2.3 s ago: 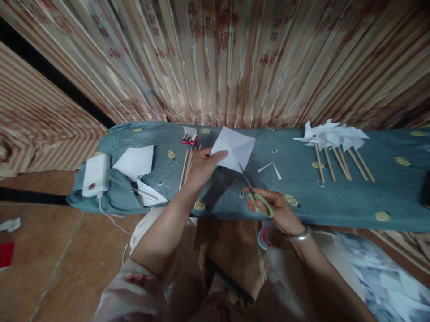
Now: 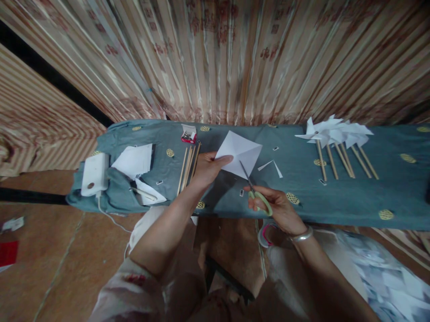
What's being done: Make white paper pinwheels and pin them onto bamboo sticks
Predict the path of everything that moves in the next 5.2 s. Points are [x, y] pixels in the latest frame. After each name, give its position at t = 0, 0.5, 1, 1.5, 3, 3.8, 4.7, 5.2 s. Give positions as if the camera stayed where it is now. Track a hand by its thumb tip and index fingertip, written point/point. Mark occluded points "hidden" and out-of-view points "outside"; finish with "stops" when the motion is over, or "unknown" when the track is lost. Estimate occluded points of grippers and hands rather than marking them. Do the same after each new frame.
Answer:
white creased paper square: [238, 155] [238, 155] [238, 155] [239, 156] [232, 150] [254, 184] [247, 162] [233, 149]
scissors with light green handles: [254, 191] [254, 190] [253, 191] [253, 191] [255, 195] [278, 177] [269, 176] [255, 198]
left hand: [235, 157]/[231, 158] [236, 158]/[232, 160] [235, 159]/[232, 161] [236, 160]/[232, 162] [230, 155]/[227, 155] [252, 179]/[245, 179] [250, 170]/[243, 168] [236, 157]/[231, 156]
right hand: [252, 200]/[244, 190] [252, 200]/[245, 190] [252, 200]/[244, 191] [251, 200]/[245, 190] [254, 204]/[245, 196] [266, 186]/[268, 177] [255, 182]/[257, 176] [249, 207]/[242, 200]

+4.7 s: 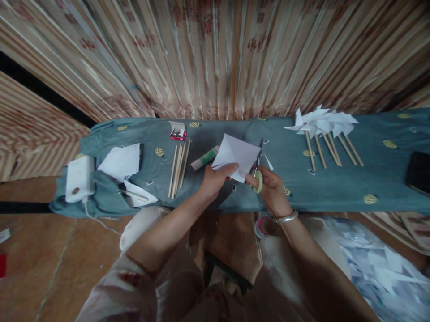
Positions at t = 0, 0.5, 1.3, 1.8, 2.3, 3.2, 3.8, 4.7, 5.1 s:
white creased paper square: [236, 157] [221, 145] [225, 147] [226, 148] [226, 148] [229, 151] [231, 154] stops
scissors with light green handles: [258, 170] [245, 192] [243, 190] stops
left hand: [239, 165]/[233, 164] [224, 153]/[220, 152] [228, 155]/[224, 155] [229, 156]/[224, 155] [228, 156]/[223, 155] [232, 162]/[228, 163] [234, 164]/[230, 163] [236, 168]/[231, 167] [236, 168]/[231, 167]
right hand: [244, 177]/[246, 170] [239, 202]/[234, 196] [237, 199]/[232, 195] [237, 199]/[232, 195] [236, 201]/[233, 195] [237, 199]/[235, 195] stops

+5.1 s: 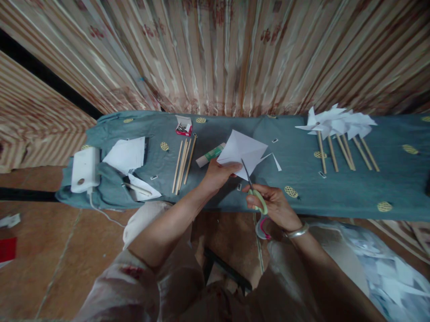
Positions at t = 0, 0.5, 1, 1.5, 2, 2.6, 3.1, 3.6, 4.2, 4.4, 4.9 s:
white creased paper square: [242, 153] [241, 153] [241, 154] [241, 153] [234, 144] [253, 170] [249, 154] [226, 140] stops
scissors with light green handles: [252, 188] [251, 188] [252, 188] [251, 188] [264, 178] [285, 159] [279, 159] [249, 179] [241, 185] stops
left hand: [244, 166]/[239, 164] [244, 166]/[238, 165] [244, 167]/[239, 165] [243, 165]/[238, 164] [236, 157]/[231, 156] [243, 178]/[243, 174] [248, 160]/[243, 162] [226, 143]/[221, 142] stops
right hand: [245, 199]/[243, 194] [244, 198]/[243, 193] [244, 199]/[244, 194] [243, 199]/[242, 194] [255, 182]/[253, 180] [268, 166]/[270, 160] [260, 159]/[264, 158] [243, 182]/[236, 179] [234, 191]/[230, 191] stops

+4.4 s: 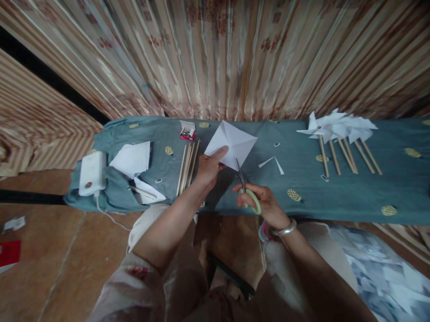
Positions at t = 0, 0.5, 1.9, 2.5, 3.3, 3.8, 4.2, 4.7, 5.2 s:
left hand: [230, 147]/[226, 147] [232, 148]/[227, 148] [232, 150]/[229, 151] [232, 153]/[230, 154] [234, 154]/[231, 156] [235, 154]/[232, 155] [235, 155]/[232, 156] [235, 155]/[232, 156] [230, 146]/[225, 146]
right hand: [238, 195]/[234, 194] [237, 195]/[233, 194] [235, 195]/[233, 194] [234, 195]/[233, 193] [234, 196]/[236, 193] [235, 195]/[235, 194] [234, 195]/[235, 194] [234, 195]/[236, 194] [242, 190]/[241, 188]

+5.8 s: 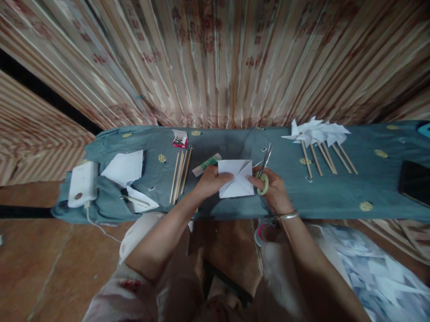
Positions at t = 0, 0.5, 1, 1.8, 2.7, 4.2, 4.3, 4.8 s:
white creased paper square: [235, 177] [243, 166] [229, 157] [228, 155] [228, 155] [231, 159] stops
scissors with light green handles: [262, 173] [267, 170] [251, 180] [241, 194] stops
left hand: [234, 177]/[233, 175] [247, 175]/[244, 174] [230, 163]/[223, 167] [229, 162]/[223, 166] [228, 162]/[223, 166] [230, 165]/[225, 171] stops
right hand: [248, 178]/[251, 172] [250, 172]/[258, 170] [243, 182]/[240, 183] [233, 201]/[232, 199] stops

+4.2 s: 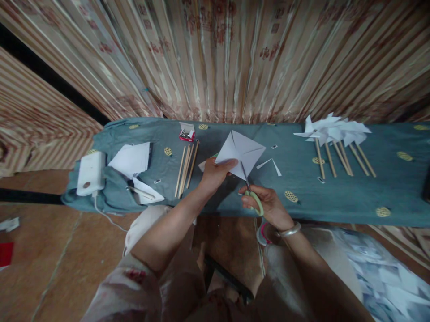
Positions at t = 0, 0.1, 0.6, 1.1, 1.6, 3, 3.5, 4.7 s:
white creased paper square: [239, 154] [239, 154] [240, 156] [239, 156] [240, 155] [242, 181] stops
scissors with light green handles: [249, 191] [249, 191] [250, 190] [249, 190] [249, 193] [285, 175] [288, 181] [288, 181]
left hand: [239, 161]/[233, 166] [239, 161]/[233, 166] [240, 162]/[234, 165] [239, 162]/[234, 166] [239, 162]/[234, 164] [242, 205]/[244, 188] [236, 211]/[239, 190] [240, 210]/[234, 183]
right hand: [239, 198]/[239, 196] [239, 198]/[239, 196] [239, 198]/[240, 197] [237, 200]/[241, 197] [238, 203]/[240, 198] [277, 178]/[283, 170] [257, 178]/[258, 165] [244, 177]/[253, 166]

